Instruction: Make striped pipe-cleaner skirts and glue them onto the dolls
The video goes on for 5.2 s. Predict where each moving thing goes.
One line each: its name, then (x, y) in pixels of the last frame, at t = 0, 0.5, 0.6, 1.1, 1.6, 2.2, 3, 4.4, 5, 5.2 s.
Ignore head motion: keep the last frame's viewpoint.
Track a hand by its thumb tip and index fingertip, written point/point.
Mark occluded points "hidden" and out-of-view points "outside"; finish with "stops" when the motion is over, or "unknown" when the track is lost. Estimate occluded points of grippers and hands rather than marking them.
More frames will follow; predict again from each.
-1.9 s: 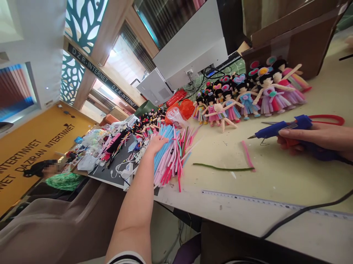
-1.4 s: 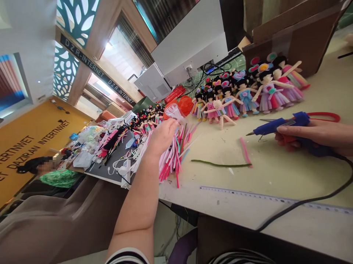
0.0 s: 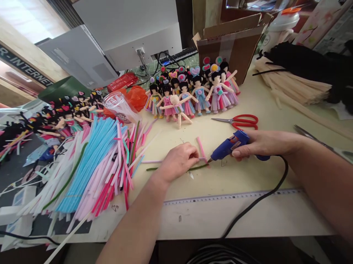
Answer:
long lilac pipe cleaner: (160, 162) (162, 162) (161, 163) (159, 167) (159, 168) (158, 168) (160, 168) (160, 171) (161, 166) (161, 166)
dark green pipe cleaner: (190, 169) (190, 169) (190, 169) (190, 169) (190, 169) (190, 169) (190, 169) (156, 174) (158, 169) (158, 169)
left hand: (202, 159)/(196, 162) (204, 161)/(197, 166) (203, 162)/(198, 166) (200, 163)/(198, 167) (200, 162)/(198, 167) (201, 163)/(198, 168) (199, 164)/(199, 168) (203, 166)/(203, 168) (203, 163)/(205, 166) (203, 163)/(204, 166)

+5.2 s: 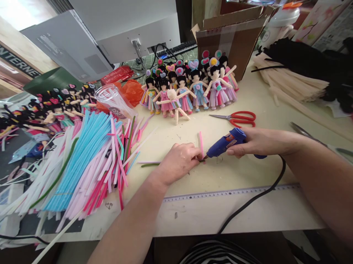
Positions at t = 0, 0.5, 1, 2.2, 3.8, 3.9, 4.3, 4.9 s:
blue hot glue gun: (230, 141) (229, 141) (230, 139) (228, 144) stops
right hand: (224, 156)/(228, 153) (222, 156)/(228, 156) (226, 155)/(225, 154) (224, 160)/(222, 159) (224, 159)/(229, 160) (224, 159)/(229, 160) (223, 160)/(225, 161) (224, 160)/(226, 160)

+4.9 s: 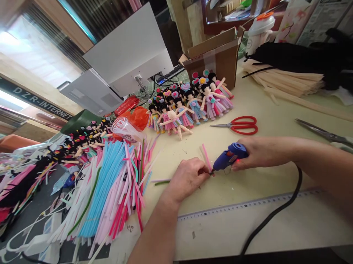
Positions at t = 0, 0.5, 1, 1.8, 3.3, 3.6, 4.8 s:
blue hot glue gun: (231, 155) (231, 156) (232, 155) (229, 157) hidden (226, 132) (206, 143)
long lilac pipe cleaner: (167, 180) (170, 180) (170, 180) (186, 175) (186, 175) (191, 151) (165, 174)
dark green pipe cleaner: (164, 183) (166, 184) (167, 183) (189, 177) (189, 177) (193, 151) (165, 177)
short pink pipe cleaner piece: (206, 156) (207, 158) (208, 159) (205, 156) (205, 156) (194, 135) hidden
short light blue pipe cleaner piece: (147, 182) (147, 182) (147, 182) hidden (187, 151) (184, 151) hidden
left hand: (206, 176)/(209, 177) (209, 175)/(209, 177) (210, 176)/(210, 177) (147, 178)/(148, 180) (185, 154)/(187, 157) (186, 152)/(186, 154) (224, 164)/(216, 162)

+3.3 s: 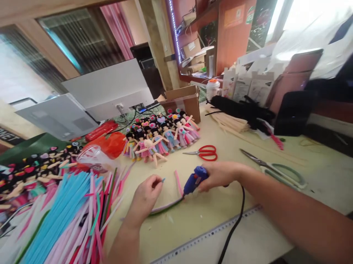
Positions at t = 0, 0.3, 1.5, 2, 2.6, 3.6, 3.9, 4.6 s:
blue hot glue gun: hidden (192, 161) (175, 172) (170, 171) (171, 171) (173, 171) (180, 173) (187, 152)
long lilac pipe cleaner: (164, 208) (166, 179) (130, 218) stops
dark green pipe cleaner: (167, 210) (168, 179) (129, 222) stops
short pink pipe cleaner piece: (179, 183) (170, 163) hidden hidden hidden hidden (169, 183) (169, 183)
left hand: (160, 183)/(161, 186) (160, 181)/(160, 183) (189, 192)/(186, 190) (182, 186)/(180, 186) (183, 185)/(180, 186) (185, 187)/(181, 186) (192, 194)/(187, 193) (165, 178)/(169, 178)

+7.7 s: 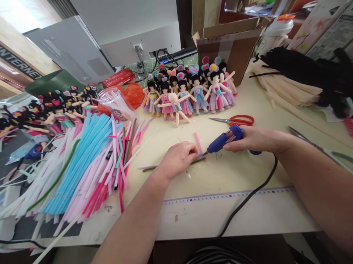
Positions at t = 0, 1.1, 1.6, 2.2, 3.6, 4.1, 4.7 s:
right hand: (222, 151)/(226, 148) (220, 152)/(227, 149) (221, 151)/(226, 148) (222, 150)/(227, 150) (222, 155)/(220, 152) stops

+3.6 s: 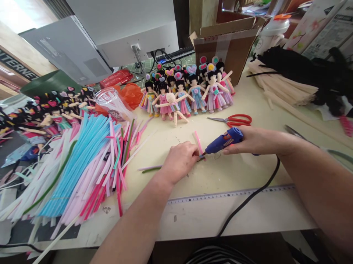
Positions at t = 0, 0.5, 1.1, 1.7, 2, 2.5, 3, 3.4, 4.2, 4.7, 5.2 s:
blue hot glue gun: (227, 139) (228, 140) (226, 142) (225, 142) (225, 140) (225, 141) (225, 141) (225, 142) (230, 125) stops
long lilac pipe cleaner: (158, 167) (158, 167) (157, 166) (156, 166) (157, 165) (157, 165) (157, 165) (157, 165) (176, 164) stops
dark green pipe cleaner: (154, 169) (155, 169) (154, 169) (153, 169) (153, 168) (154, 167) (154, 168) (154, 168) (179, 166) stops
short light blue pipe cleaner piece: (201, 157) (201, 157) (200, 156) (201, 157) (201, 157) (200, 157) (201, 157) (201, 158) (190, 160) stops
bare cream pipe-cleaner doll: (174, 106) (174, 106) (174, 106) (174, 106) (174, 106) (174, 106) (174, 106) (174, 106) (174, 106) (175, 109) (165, 105)
left hand: (196, 156)/(198, 160) (196, 156)/(197, 161) (197, 156)/(197, 160) (198, 159)/(196, 160) (197, 159)/(196, 160) (197, 159)/(196, 161) (197, 159)/(196, 161) (197, 159)/(197, 161) (175, 125)/(175, 123) (180, 115)/(179, 118) (171, 113)/(166, 116)
right hand: (220, 154)/(218, 151) (220, 154)/(216, 151) (220, 156)/(216, 153) (219, 154)/(215, 153) (222, 156)/(217, 153) (220, 155)/(217, 153) (220, 155)/(218, 153) (219, 155)/(218, 153) (222, 138)/(225, 141) (221, 135)/(225, 139) (219, 133)/(222, 136)

